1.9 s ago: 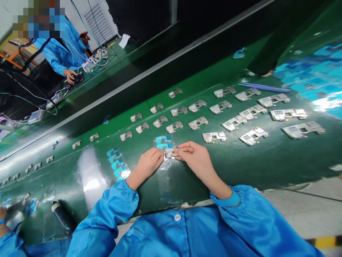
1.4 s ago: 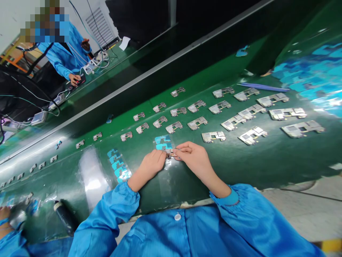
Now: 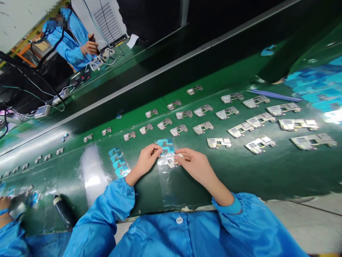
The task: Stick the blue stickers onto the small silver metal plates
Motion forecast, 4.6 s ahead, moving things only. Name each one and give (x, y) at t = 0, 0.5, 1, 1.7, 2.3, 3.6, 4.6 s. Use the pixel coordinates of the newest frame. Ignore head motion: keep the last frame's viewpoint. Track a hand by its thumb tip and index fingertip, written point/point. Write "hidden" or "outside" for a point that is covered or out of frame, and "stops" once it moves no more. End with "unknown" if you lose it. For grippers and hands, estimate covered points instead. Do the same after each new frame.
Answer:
purple tweezers: (275, 96) (275, 96) (275, 96) (275, 96) hidden (180, 142) (180, 142)
silver metal plate: (195, 90) (195, 90) (197, 86) (218, 159) (224, 157) stops
left hand: (162, 151)/(163, 154) (160, 149)/(160, 149) (161, 149)/(159, 150) (160, 150)/(159, 148) stops
right hand: (175, 157)/(174, 154) (200, 141)/(196, 133) (194, 87)/(202, 80) (207, 159)/(208, 155) unknown

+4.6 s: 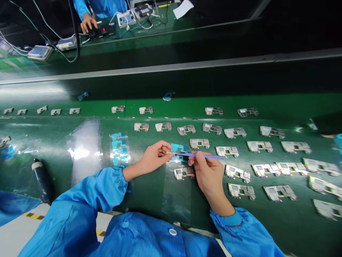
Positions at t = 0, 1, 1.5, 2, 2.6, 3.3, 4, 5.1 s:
purple tweezers: (200, 156) (205, 177) stops
silver metal plate: (248, 112) (263, 110) (289, 137) (261, 204) stops
silver metal plate: (214, 111) (214, 111) (214, 111) (214, 111) (296, 106) (308, 207) stops
silver metal plate: (146, 110) (146, 110) (146, 110) (146, 110) (146, 110) (146, 110) (193, 103) hidden
left hand: (175, 156)/(171, 151) (167, 152)/(166, 155) (166, 148)/(166, 153) (160, 153)/(157, 154) (169, 146)/(167, 149) (168, 145)/(161, 151) (165, 144)/(161, 150) (164, 139)/(154, 144)
right hand: (197, 153)/(192, 155) (259, 124)/(265, 114) (274, 140)/(304, 132) (255, 166)/(258, 155) (270, 111)/(302, 102) (262, 155)/(265, 139) (190, 107)/(203, 97) (280, 164)/(287, 145)

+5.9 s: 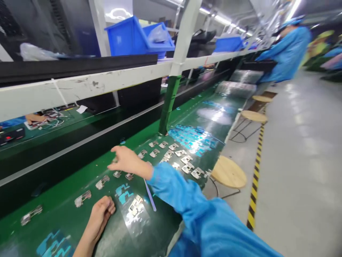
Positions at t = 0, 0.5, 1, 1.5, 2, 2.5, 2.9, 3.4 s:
silver metal plate: (115, 159) (209, 165) hidden hidden hidden hidden hidden hidden
silver metal plate: (32, 214) (32, 214) (32, 214) (41, 219) (11, 241) (27, 215) (87, 219) (59, 255)
left hand: (111, 197)/(106, 209) (111, 196)/(105, 206) (110, 201)/(114, 200) (126, 207)/(126, 202) unknown
right hand: (111, 168)/(115, 151) (202, 163)/(204, 160) (79, 197)/(78, 190) (52, 213)/(49, 212) (23, 233)/(26, 233) (37, 213)/(39, 212) (95, 211)/(98, 214) (114, 252)/(104, 248)

